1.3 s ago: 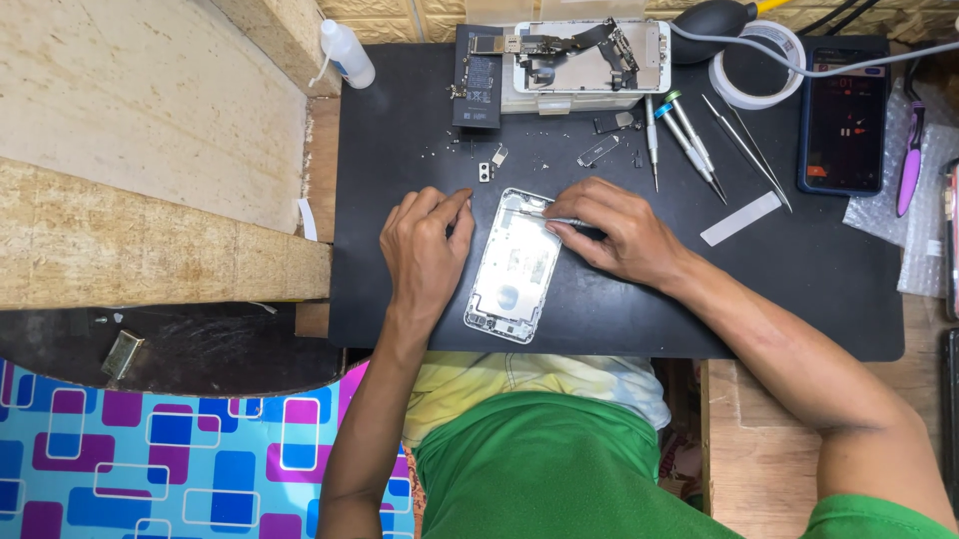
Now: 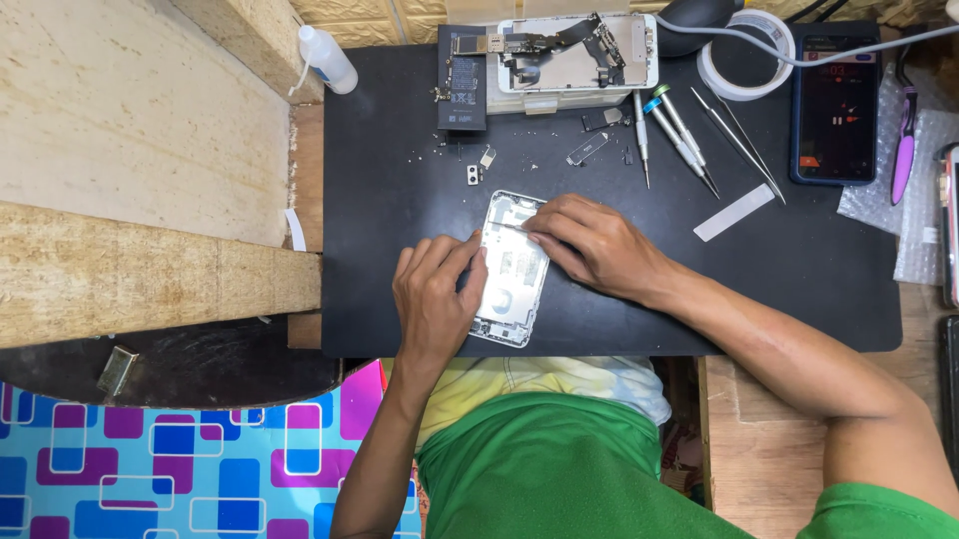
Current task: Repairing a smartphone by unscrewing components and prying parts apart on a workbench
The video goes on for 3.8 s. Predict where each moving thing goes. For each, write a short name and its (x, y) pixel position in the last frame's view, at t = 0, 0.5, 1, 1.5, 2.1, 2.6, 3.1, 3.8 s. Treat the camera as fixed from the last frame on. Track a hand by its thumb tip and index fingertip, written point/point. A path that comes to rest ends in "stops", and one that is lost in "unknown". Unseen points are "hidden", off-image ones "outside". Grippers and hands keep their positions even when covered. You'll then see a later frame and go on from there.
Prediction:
left hand: (480, 248)/(483, 243) (478, 248)/(482, 244) (477, 247)/(481, 242) (484, 248)/(481, 236) (483, 232)/(486, 227) (453, 211)/(455, 208) (450, 211)/(455, 202) (473, 219)/(478, 210)

